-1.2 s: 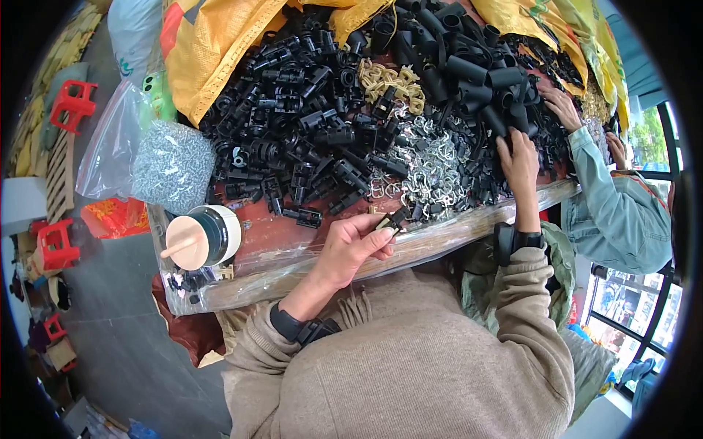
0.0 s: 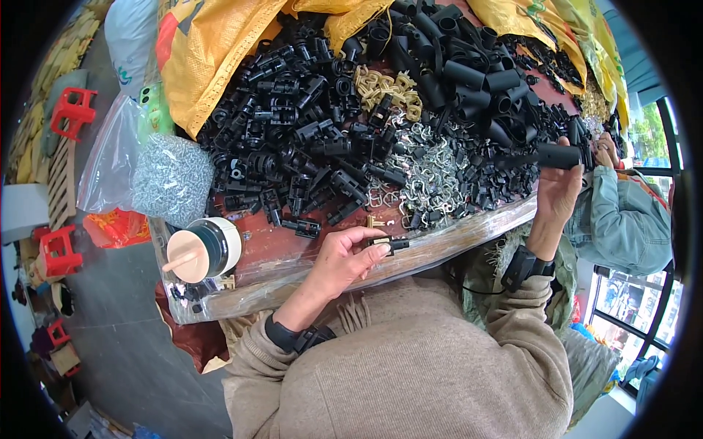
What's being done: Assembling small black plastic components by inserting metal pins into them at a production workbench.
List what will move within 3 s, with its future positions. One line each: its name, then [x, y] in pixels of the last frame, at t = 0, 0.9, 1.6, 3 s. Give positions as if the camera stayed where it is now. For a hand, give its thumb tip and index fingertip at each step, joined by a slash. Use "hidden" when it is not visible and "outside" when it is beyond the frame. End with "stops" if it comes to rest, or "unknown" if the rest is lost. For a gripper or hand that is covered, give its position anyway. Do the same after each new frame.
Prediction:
black cylindrical plastic sleeve: [558, 156] [430, 238] [414, 251] [500, 239]
left hand: [385, 249]/[386, 238] [385, 250]/[383, 240] [392, 252]/[390, 241] [367, 244]/[350, 203]
right hand: [573, 157]/[570, 141] [425, 258]/[425, 224] [406, 270]/[401, 232] [493, 247]/[494, 225]

